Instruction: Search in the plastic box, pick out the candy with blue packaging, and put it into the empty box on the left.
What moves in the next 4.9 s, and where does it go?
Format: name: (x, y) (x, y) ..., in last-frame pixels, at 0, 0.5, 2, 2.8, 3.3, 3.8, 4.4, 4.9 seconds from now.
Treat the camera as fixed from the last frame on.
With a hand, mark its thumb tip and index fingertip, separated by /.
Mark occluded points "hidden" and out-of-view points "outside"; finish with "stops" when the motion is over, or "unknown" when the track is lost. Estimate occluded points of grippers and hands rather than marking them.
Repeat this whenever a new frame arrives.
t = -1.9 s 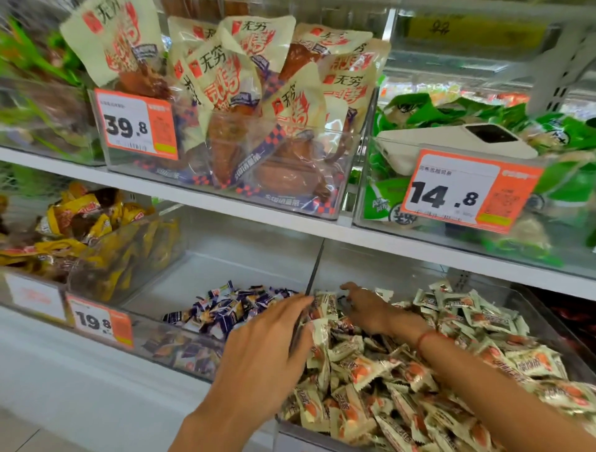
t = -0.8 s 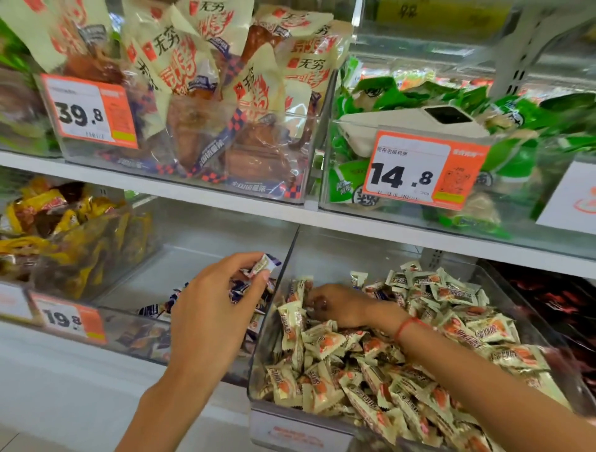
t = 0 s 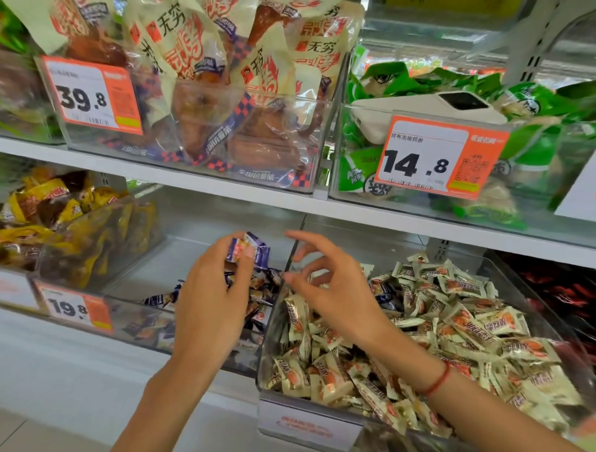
blue wrapped candy: hidden hidden hidden (298, 271) (232, 254) (206, 261) hidden hidden
blue wrapped candy: hidden hidden hidden (411, 297) (376, 281) (252, 266) hidden hidden
left hand: (253, 248)/(253, 234) (304, 290)/(291, 250) (323, 293)/(326, 283) (322, 283)/(312, 271) (248, 258)/(242, 250) (211, 270)/(213, 250) (369, 276)/(381, 263) (344, 322)/(364, 281)
right hand: (285, 272)/(283, 233) (399, 305)/(367, 285) (400, 352)/(388, 326) (406, 283)/(384, 281) (365, 271)/(355, 269) (237, 266)/(231, 252) (427, 280)/(425, 258) (393, 296)/(388, 283)

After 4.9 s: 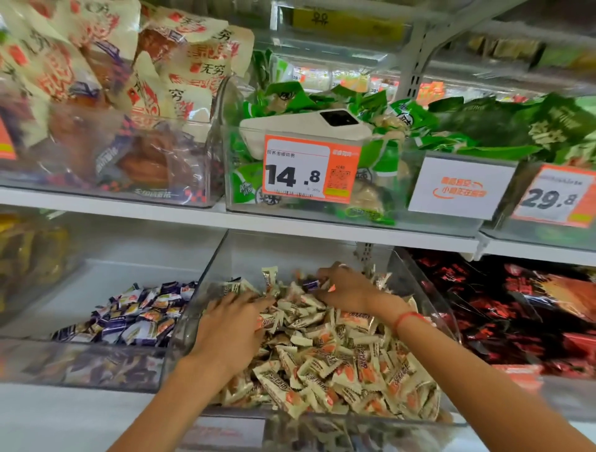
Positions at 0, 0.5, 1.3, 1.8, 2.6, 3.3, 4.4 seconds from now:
blue wrapped candy: (310, 284) (296, 296) (262, 324) (229, 297) (221, 292) (273, 288) (259, 313)
left hand: (262, 324)/(280, 283) (308, 322)/(314, 311) (266, 344)/(277, 315) (234, 315)/(238, 288) (228, 308)/(232, 284) (286, 294)/(279, 279) (283, 318)/(289, 308)
right hand: (312, 293)/(309, 282) (322, 363)/(303, 327) (348, 342)/(366, 299) (292, 273)/(303, 277) (300, 291)/(311, 276) (336, 318)/(323, 316) (325, 313)/(314, 287)

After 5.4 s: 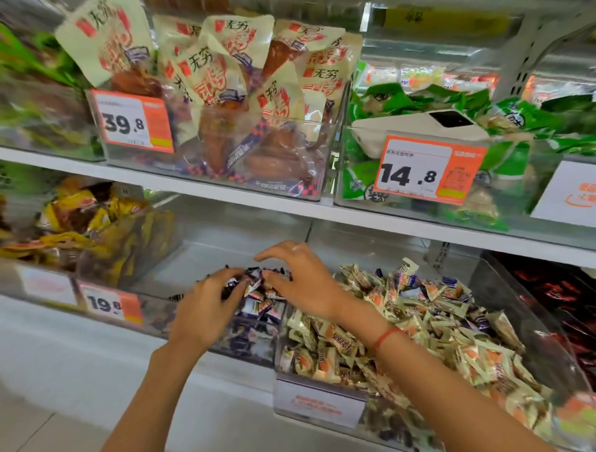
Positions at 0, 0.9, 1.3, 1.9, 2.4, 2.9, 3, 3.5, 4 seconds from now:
blue wrapped candy: (270, 278) (298, 284) hidden hidden hidden hidden hidden hidden hidden
bunch of blue wrapped candies: hidden hidden hidden (417, 282) (454, 304) (495, 306) (504, 306) (499, 300) (498, 310)
left hand: (247, 280)/(248, 271) (223, 272)/(221, 250) (246, 258)/(257, 244) (399, 275)/(415, 268) (454, 307)/(460, 296) (434, 283)/(439, 279) (419, 292)/(414, 283) (466, 303)/(461, 291) (384, 266)/(386, 259)
right hand: (261, 270)/(254, 257) (302, 281)/(300, 275) (294, 273)/(287, 262) (479, 325)/(477, 288) (476, 300)/(472, 301) (502, 295)/(504, 299) (488, 301)/(489, 302) (485, 293)/(477, 292) (484, 307)/(492, 309)

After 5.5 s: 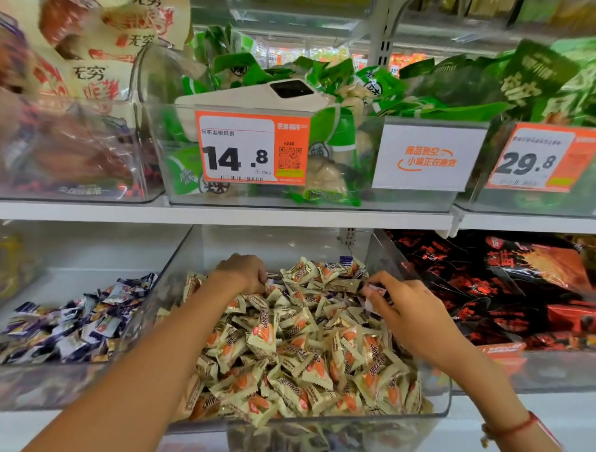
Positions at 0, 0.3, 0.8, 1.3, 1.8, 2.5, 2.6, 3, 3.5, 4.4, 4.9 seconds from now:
bunch of blue wrapped candies: (374, 296) (383, 288) (398, 291) (382, 301) (386, 300) (394, 291) (389, 288) (394, 278) (401, 278) (399, 277) (407, 282)
blue wrapped candy: hidden hidden hidden hidden hidden (337, 265) (363, 276) (374, 281) (383, 278) hidden hidden
left hand: (265, 286)/(266, 279) (302, 261)/(298, 255) (370, 296)/(369, 280) (284, 296)/(304, 285) (294, 270)/(290, 269) (336, 281)/(342, 245) (369, 296)/(366, 238) (368, 321)/(364, 299) (303, 281)/(302, 250) (319, 282)/(322, 269) (386, 299)/(388, 284)
right hand: (364, 285)/(363, 280) (369, 279)/(371, 285) (369, 275)/(364, 281) (363, 283)/(377, 298) (357, 290)/(364, 295) (360, 284)/(358, 277) (365, 280)/(357, 279) (379, 265)/(383, 284) (389, 263)/(387, 276) (380, 268)/(382, 281) (377, 282)/(383, 274)

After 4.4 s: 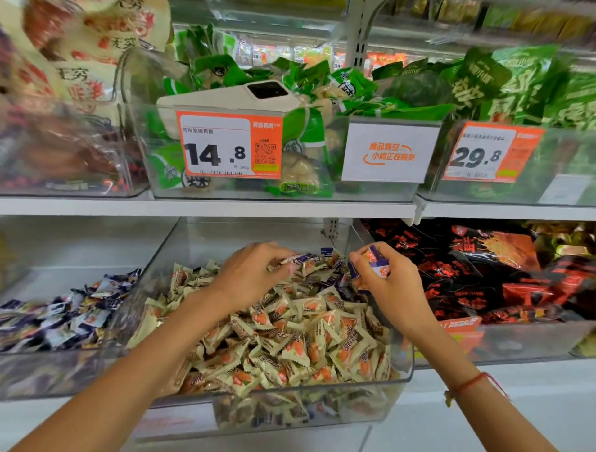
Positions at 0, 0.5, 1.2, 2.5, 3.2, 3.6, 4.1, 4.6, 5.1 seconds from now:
bunch of blue wrapped candies: (371, 262) (375, 264) (398, 266) (294, 266) (91, 291) hidden hidden hidden hidden
blue wrapped candy: hidden hidden hidden (135, 255) (70, 306) hidden hidden hidden hidden
blue wrapped candy: hidden hidden hidden hidden hidden hidden hidden (346, 259) (408, 251)
left hand: (298, 269)/(302, 257) (356, 280)/(358, 267) (294, 270)/(302, 266) (133, 250)/(138, 268) (57, 311)/(80, 286) (181, 262)/(201, 254) (348, 296)/(345, 281) (349, 265)/(345, 258) (359, 285)/(363, 263)
right hand: (352, 254)/(355, 266) (346, 264)/(353, 258) (375, 258)/(388, 266) (263, 273)/(281, 268) (103, 297)/(81, 275) (341, 277)/(328, 266) (378, 273)/(360, 266) (359, 260)/(360, 261) (408, 249)/(392, 260)

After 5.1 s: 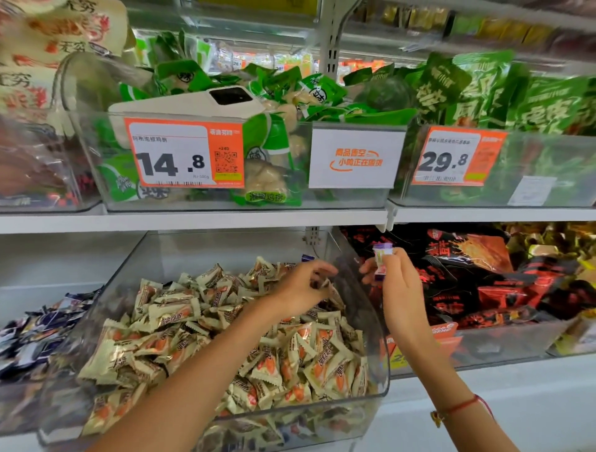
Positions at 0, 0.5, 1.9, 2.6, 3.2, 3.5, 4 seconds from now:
blue wrapped candy: (383, 258) (356, 257) (332, 260) hidden hidden (342, 250) (351, 275)
blue wrapped candy: hidden hidden hidden hidden (258, 253) (334, 246) hidden
left hand: (336, 293)/(340, 271) (281, 281)/(279, 280) (227, 299)/(229, 303) (217, 300)/(227, 283) (267, 266)/(268, 243) (268, 283)/(273, 253) (276, 283)/(278, 271)
right hand: (383, 255)/(367, 267) (354, 252)/(350, 267) (329, 259)/(337, 268) (255, 289)/(266, 267) (261, 249)/(267, 260) (316, 248)/(332, 259) (333, 270)/(324, 268)

